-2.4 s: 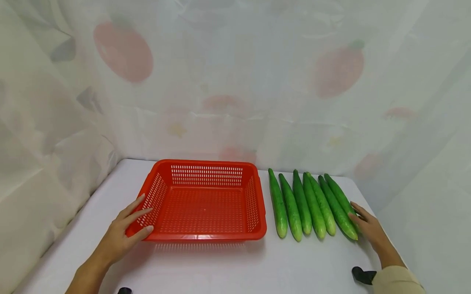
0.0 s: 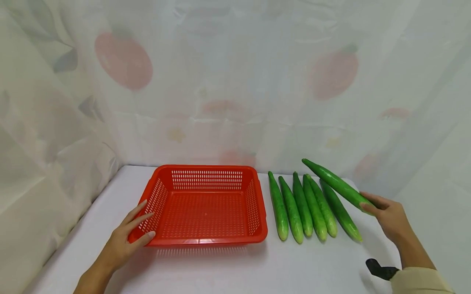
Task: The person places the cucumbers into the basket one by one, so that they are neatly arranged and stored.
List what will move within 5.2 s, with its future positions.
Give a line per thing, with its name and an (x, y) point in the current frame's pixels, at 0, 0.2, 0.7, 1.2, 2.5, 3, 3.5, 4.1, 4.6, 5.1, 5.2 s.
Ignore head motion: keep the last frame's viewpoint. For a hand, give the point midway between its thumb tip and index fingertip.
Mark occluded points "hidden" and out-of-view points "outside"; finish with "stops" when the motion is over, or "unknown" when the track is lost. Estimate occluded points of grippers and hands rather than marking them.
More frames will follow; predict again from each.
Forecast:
green cucumber: (339, 185) (333, 183) (313, 178) (292, 182) (233, 204) (219, 214) (207, 226) (206, 230) (203, 232) stops
right hand: (358, 199) (353, 196) (337, 192) (316, 192) (256, 206) (239, 213) (222, 222) (215, 227) (215, 231) (213, 225) (214, 223)

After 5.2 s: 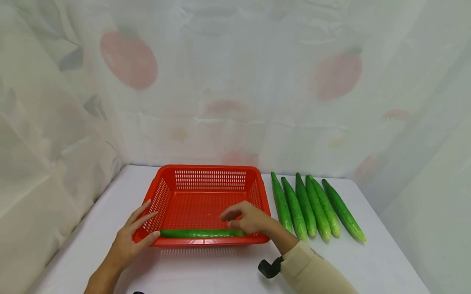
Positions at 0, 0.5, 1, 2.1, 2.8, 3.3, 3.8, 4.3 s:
right hand: (218, 223) (234, 212) (259, 210) (327, 196) (346, 197) (348, 203) (348, 212) (346, 218)

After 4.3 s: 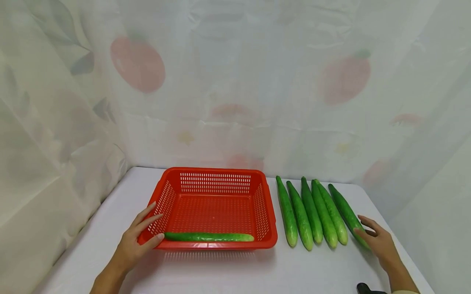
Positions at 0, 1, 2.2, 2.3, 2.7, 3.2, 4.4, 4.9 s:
green cucumber: (350, 216) (353, 214) (350, 191) (348, 189) (339, 186) (319, 184) (260, 195) (238, 203)
right hand: (353, 223) (361, 225) (364, 207) (363, 206) (358, 204) (341, 201) (282, 203) (258, 209)

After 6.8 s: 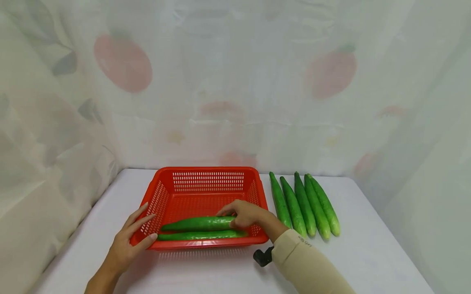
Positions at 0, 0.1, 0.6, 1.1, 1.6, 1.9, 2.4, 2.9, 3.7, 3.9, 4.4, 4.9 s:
right hand: (218, 223) (219, 223) (219, 218) (224, 209) (253, 201) (276, 197) (307, 194) (325, 198) (333, 205) (332, 207) (330, 213) (334, 216)

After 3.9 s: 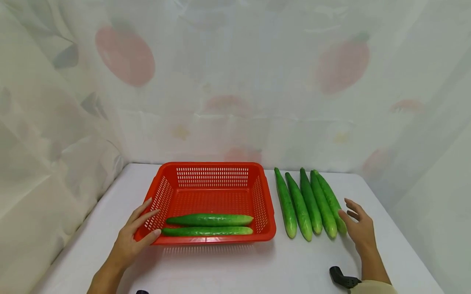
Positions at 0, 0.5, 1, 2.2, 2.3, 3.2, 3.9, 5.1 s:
green cucumber: (332, 201) (332, 201) (334, 200) (342, 194) (342, 192) (333, 179) (300, 177) (242, 184)
right hand: (339, 205) (336, 211) (341, 214) (356, 209) (357, 207) (354, 195) (328, 190) (270, 188)

